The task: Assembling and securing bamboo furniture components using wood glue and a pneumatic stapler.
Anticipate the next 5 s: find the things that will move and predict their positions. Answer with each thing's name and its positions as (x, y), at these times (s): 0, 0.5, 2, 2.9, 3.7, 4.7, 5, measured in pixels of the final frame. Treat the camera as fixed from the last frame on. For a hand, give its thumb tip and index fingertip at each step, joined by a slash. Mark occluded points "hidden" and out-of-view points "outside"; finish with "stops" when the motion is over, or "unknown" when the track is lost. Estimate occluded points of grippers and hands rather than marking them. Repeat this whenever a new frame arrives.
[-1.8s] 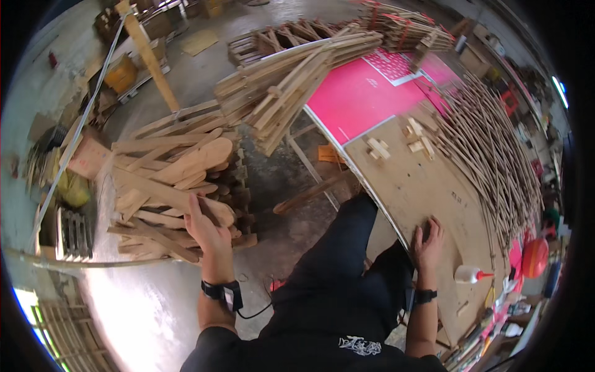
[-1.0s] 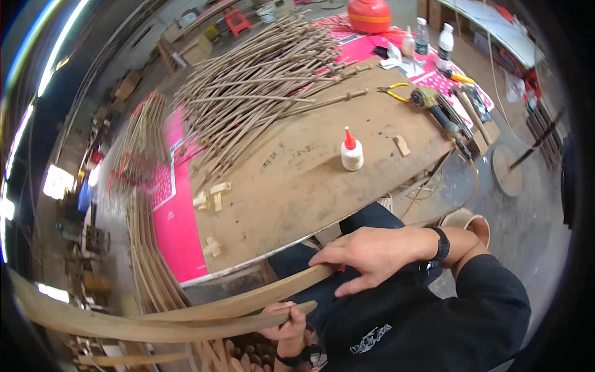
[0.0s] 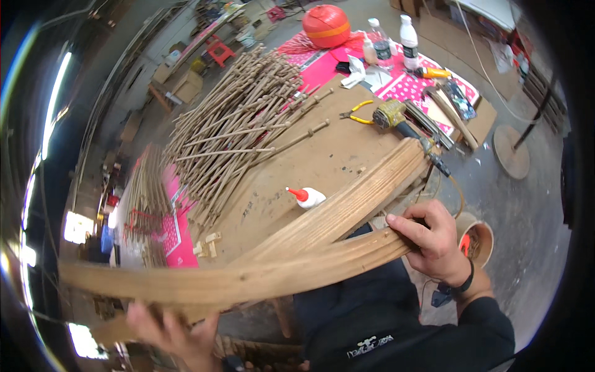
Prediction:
crossed pair of wooden slats: (260, 272) (267, 255) (301, 212) (285, 217) (288, 217) (294, 215) (294, 215)
white glue bottle with red nozzle: (309, 197) (309, 197) (312, 246) (319, 245) (319, 245) (332, 236) (330, 236)
thin wooden rod with collars: hidden hidden hidden hidden hidden (232, 157) (222, 163)
left hand: (197, 305)/(161, 304) (230, 286)/(208, 256) (305, 237)/(290, 211) (273, 253)/(255, 234) (250, 274)/(243, 265) (237, 160)/(235, 150) (217, 166)/(217, 154)
right hand: (402, 240)/(390, 218) (393, 221)/(380, 210) (319, 258)/(314, 236) (330, 237)/(324, 212) (356, 205)/(341, 185) (335, 251)/(329, 224) (333, 251)/(327, 223)

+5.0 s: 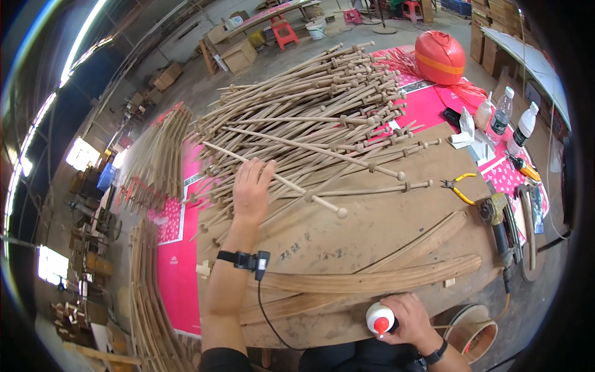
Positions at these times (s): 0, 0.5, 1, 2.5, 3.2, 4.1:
white glue bottle with red nozzle: (380, 319) (383, 317) (384, 306) (392, 303) (382, 313) (378, 320)
thin wooden rod with collars: (274, 177) (226, 236) (312, 271) (305, 287) (333, 272) hidden
left hand: (266, 178)/(271, 163) (222, 241)/(226, 221) (346, 267)/(354, 248) (312, 290)/(308, 282) (283, 304)/(277, 294) (158, 321)/(167, 311)
right hand: (374, 333)/(383, 304) (377, 328)/(386, 303) (381, 315)/(390, 293) (394, 306)/(403, 285) (377, 321)/(388, 292) (459, 160)/(457, 132)

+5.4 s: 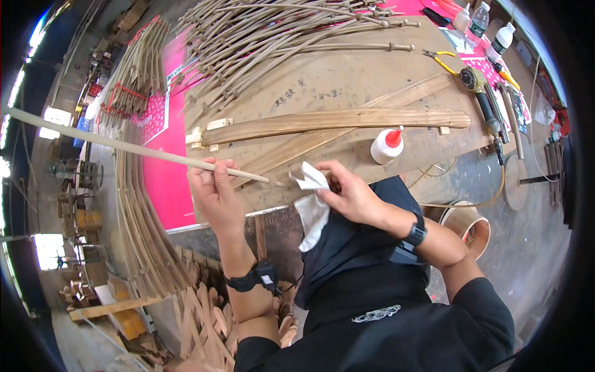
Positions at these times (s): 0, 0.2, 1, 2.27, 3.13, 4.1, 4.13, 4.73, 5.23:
thin wooden rod with collars: (139, 150) (137, 155) (138, 176) (151, 206) (163, 185) (171, 170) (173, 166) (237, 160) (227, 153)
white wiping cloth: (312, 205) (286, 186) (274, 193) (294, 183) (300, 178) (395, 210) (413, 195) (456, 44) (456, 44)
left hand: (218, 164)/(212, 160) (211, 165)/(207, 161) (229, 173)/(225, 171) (246, 179)/(247, 175) (268, 186)/(269, 180) (251, 179)/(255, 174) (253, 179)/(257, 174) (278, 180)/(285, 176) (297, 187)/(301, 179)
right hand: (320, 192)/(314, 172) (295, 170)/(288, 163) (276, 188)/(272, 179) (312, 178)/(307, 169) (305, 167)/(307, 162) (440, 186)/(434, 177) (460, 148)/(453, 134) (342, 229)/(340, 206) (343, 223)/(339, 221)

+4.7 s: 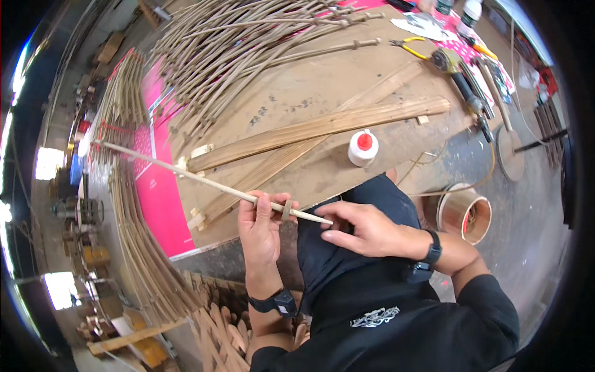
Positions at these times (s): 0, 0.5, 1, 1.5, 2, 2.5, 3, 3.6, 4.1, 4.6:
white glue bottle with red nozzle: (363, 147) (363, 147) (363, 147) (363, 147) (356, 167) (344, 181) stops
thin wooden rod with collars: (218, 186) (208, 181) (214, 191) (197, 208) (183, 240) (185, 257) (191, 266) (192, 272) (195, 275) (197, 276)
left hand: (259, 199)/(266, 194) (278, 204)/(281, 196) (285, 215)/(258, 184) (265, 210)/(243, 196) (273, 212)/(253, 207) (262, 215)/(254, 215) (263, 219)/(256, 220) (265, 223)/(257, 224) (268, 226)/(260, 227) (272, 230)/(262, 234)
right hand: (328, 237)/(323, 215) (329, 231)/(327, 229) (334, 227)/(331, 224) (378, 155)/(342, 178) (355, 170)/(348, 165) (334, 199)/(338, 178) (334, 197)/(336, 182) stops

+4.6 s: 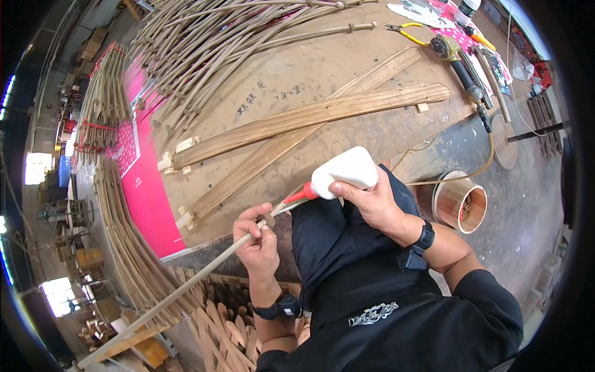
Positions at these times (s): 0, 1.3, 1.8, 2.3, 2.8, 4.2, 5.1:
white glue bottle with red nozzle: (341, 173) (357, 140) stops
thin wooden rod with collars: (190, 283) (207, 245) (220, 236) (244, 233) (247, 233) (243, 232) (240, 236)
left hand: (265, 228)/(255, 232) (242, 218)/(235, 216) (244, 219)/(241, 213) (264, 218)/(263, 213) (262, 221)/(263, 216) (256, 220)/(254, 214) (257, 222)/(252, 215)
right hand: (332, 187)/(333, 170) (366, 133)/(345, 150) (307, 241)/(305, 222) (286, 233)/(272, 200) (291, 223)/(278, 196) (300, 211)/(287, 185) (303, 210)/(289, 185)

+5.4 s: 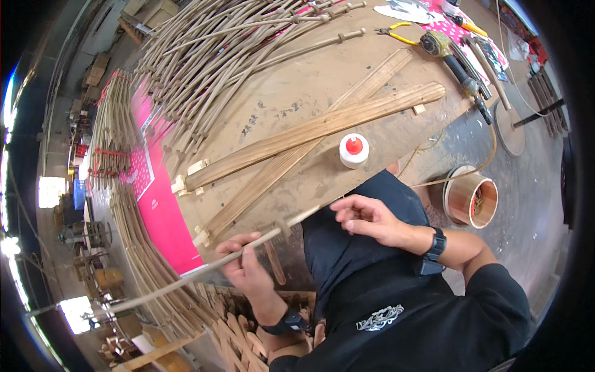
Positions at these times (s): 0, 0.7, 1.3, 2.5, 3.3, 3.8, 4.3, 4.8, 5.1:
thin wooden rod with collars: (223, 261) (286, 203) (259, 195) (289, 155) (291, 156) (289, 156) (288, 157) (302, 135) (303, 138)
left hand: (245, 247)/(235, 243) (251, 256)/(243, 253) (250, 227)/(234, 222) (284, 168)/(278, 161) (296, 160)/(290, 151) (298, 157)/(292, 148) (295, 158)/(289, 151) (282, 165)/(278, 157) (283, 160)/(278, 155)
right hand: (344, 226)/(331, 209) (315, 218)/(299, 169) (273, 169)/(268, 170) (354, 164)/(358, 136) (360, 157)/(363, 130) (358, 157)/(363, 131) (357, 159)/(361, 133) (341, 173)/(346, 133) (345, 174)/(349, 132)

